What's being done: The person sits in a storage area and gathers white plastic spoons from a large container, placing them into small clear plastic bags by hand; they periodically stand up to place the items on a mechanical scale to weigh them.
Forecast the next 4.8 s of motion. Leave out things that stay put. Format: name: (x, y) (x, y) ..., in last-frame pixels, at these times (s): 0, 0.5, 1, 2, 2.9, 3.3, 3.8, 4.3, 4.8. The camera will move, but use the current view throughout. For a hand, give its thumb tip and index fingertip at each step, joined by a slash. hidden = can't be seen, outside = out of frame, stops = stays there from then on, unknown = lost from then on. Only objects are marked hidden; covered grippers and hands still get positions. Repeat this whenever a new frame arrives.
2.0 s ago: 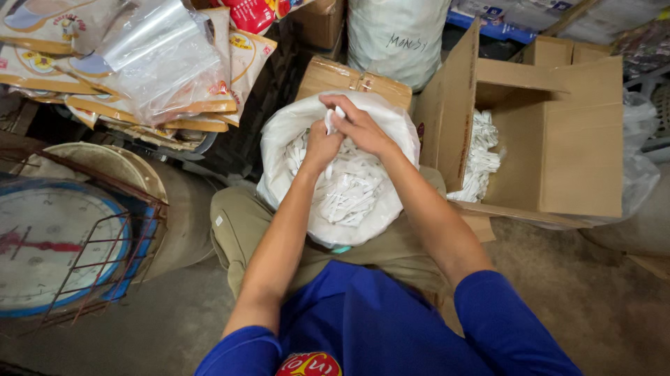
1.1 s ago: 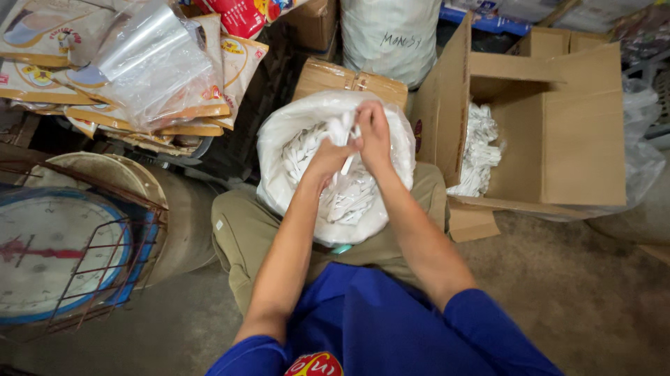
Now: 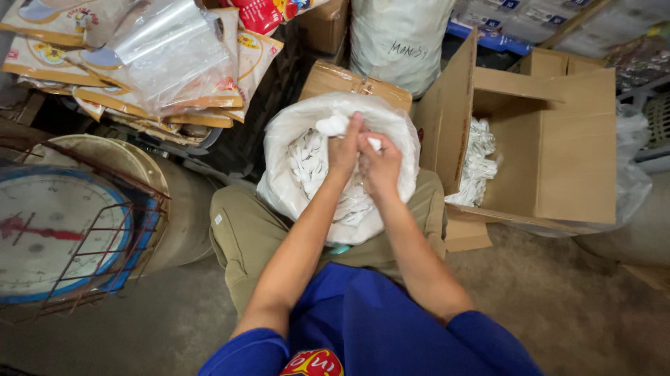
clear plastic bag filled with white spoons: (354, 204) (363, 204) (345, 206) (350, 171) (350, 177) (351, 186) (339, 196) stops
bunch of white plastic spoons: (345, 131) (434, 131) (370, 171) hidden hidden hidden hidden hidden hidden
bunch of white plastic spoons: hidden hidden hidden hidden hidden hidden hidden (289, 168) (313, 149)
left hand: (357, 118)/(363, 127) (388, 166)/(394, 145) (372, 178)/(380, 149) (323, 153)/(325, 142) (323, 148)/(340, 143) (334, 165)/(317, 163) (321, 161)/(296, 160) (270, 147)/(280, 147) (315, 160)/(297, 124)
right hand: (362, 139)/(362, 140) (441, 141)/(448, 139) (366, 180)/(362, 163) (402, 135)/(407, 119) (386, 144)/(372, 135) (383, 154)/(368, 157) (363, 159)/(375, 137) (303, 188)/(286, 157) (314, 153)/(312, 144)

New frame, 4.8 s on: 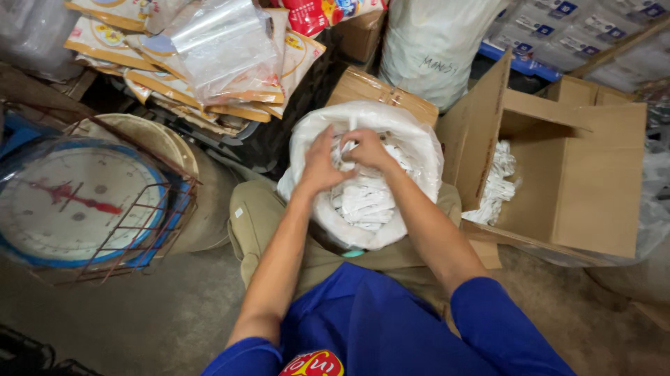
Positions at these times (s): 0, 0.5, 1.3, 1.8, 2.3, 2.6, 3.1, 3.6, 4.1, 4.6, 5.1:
clear plastic bag filled with white spoons: (366, 201) (366, 201) (366, 201) (366, 201) (385, 209) (386, 208) (376, 209) (373, 208) (368, 206) (372, 191) (382, 180)
bunch of white plastic spoons: (342, 154) (328, 142) (394, 147) (395, 151) (479, 157) (445, 161) (403, 176) hidden hidden hidden hidden
left hand: (343, 164)/(331, 128) (349, 148)/(343, 149) (385, 179)/(385, 127) (386, 173)/(388, 161) (417, 187)/(410, 177) (382, 173)/(393, 163) (398, 183)/(405, 167) (381, 184)/(399, 159) (378, 179)/(395, 157) (368, 169)/(377, 146) (374, 173)/(362, 148)
right hand: (342, 158)/(341, 149) (385, 145)/(386, 118) (382, 157)/(390, 137) (389, 151)/(395, 146) (491, 151)/(504, 152) (457, 159)/(468, 161) (395, 178)/(396, 172) (387, 175)/(378, 175) (375, 196)/(366, 198) (394, 185)/(388, 174) (404, 169)/(404, 143)

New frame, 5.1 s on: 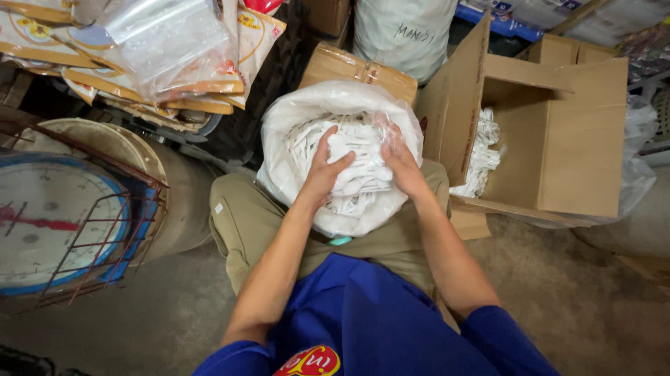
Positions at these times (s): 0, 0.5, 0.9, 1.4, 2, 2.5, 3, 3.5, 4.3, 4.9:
clear plastic bag filled with white spoons: (361, 164) (361, 157) (278, 80) outside outside outside outside outside outside outside
left hand: (352, 157)/(339, 130) (344, 143)/(336, 125) (289, 120)/(208, 58) outside outside (195, 208)/(197, 201) outside outside outside outside
right hand: (383, 151)/(383, 122) (383, 137)/(386, 120) (348, 25)/outside outside outside (100, 42)/(100, 44) outside outside outside outside

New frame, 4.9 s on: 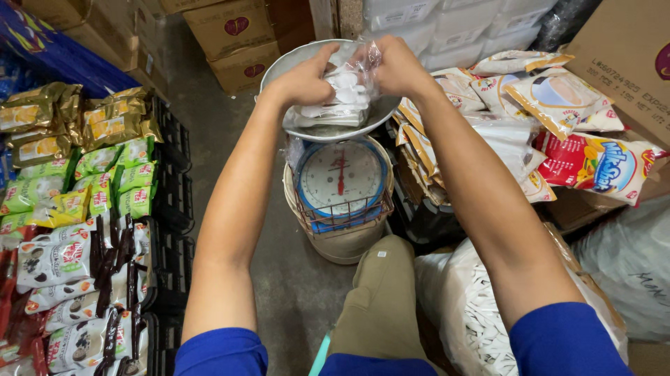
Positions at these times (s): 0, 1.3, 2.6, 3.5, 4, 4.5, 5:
a few white plastic spoons: hidden (390, 70) (395, 81) (553, 227) hidden hidden hidden
left hand: (326, 95)/(336, 44) (406, 165)/(411, 161) (422, 120)/(420, 94) (521, 222)/(522, 198) (455, 182)/(463, 172) (349, 118)/(352, 80) (350, 116)/(350, 82)
right hand: (359, 84)/(353, 67) (402, 63)/(401, 49) (424, 66)/(409, 56) (600, 250)/(595, 239) (502, 150)/(505, 146) (382, 104)/(375, 87) (372, 95)/(370, 88)

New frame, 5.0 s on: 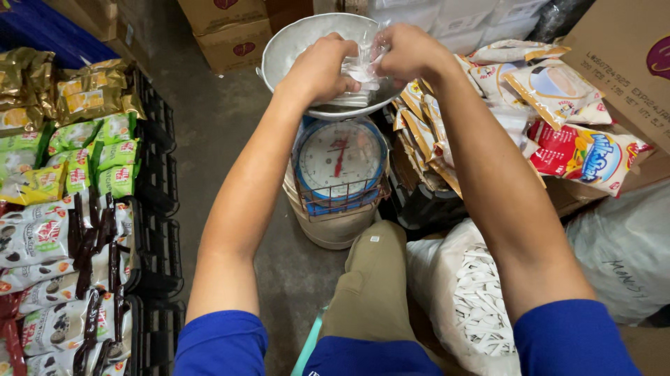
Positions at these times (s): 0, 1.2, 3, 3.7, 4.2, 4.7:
clear plastic bag filled with white spoons: (345, 77) (341, 71) (424, 30) (475, 267) (492, 328) (486, 315)
left hand: (354, 91)/(357, 55) (462, 108)/(459, 94) (410, 42)/(389, 17) (486, 289)/(505, 252) (520, 316)/(528, 312) (501, 324)/(506, 322)
right hand: (379, 70)/(376, 63) (464, 35)/(470, 29) (463, 21)/(486, 15) (466, 284)/(505, 252) (510, 330)/(531, 324) (504, 333)/(512, 324)

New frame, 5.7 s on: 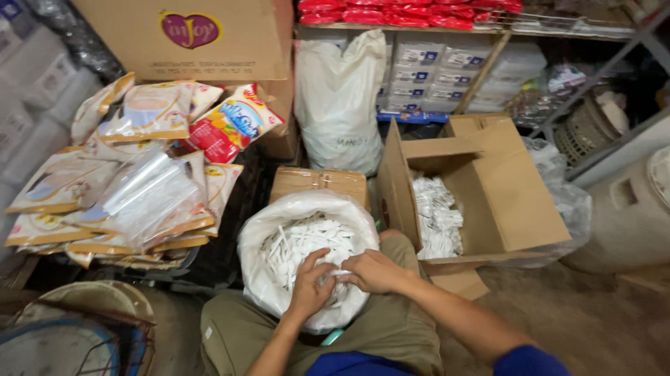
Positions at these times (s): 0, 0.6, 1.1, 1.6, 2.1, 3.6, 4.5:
clear plastic bag filled with white spoons: (335, 284) (322, 272) (323, 276) (325, 280) (324, 284) (419, 228) (419, 228)
empty clear plastic bag: (150, 195) (150, 195) (150, 195) (150, 195) (150, 195) (159, 191) (311, 247)
left hand: (332, 280)/(333, 272) (323, 247)/(327, 241) (307, 270)/(309, 261) (314, 256)/(315, 248) (319, 256)/(320, 253) (134, 167)/(138, 174) (312, 255)/(284, 230)
right hand: (341, 285)/(348, 277) (337, 268)/(330, 278) (321, 258)/(321, 262) (321, 262)/(317, 254) (322, 251)/(324, 246) (426, 176)/(430, 168) (319, 209)/(325, 218)

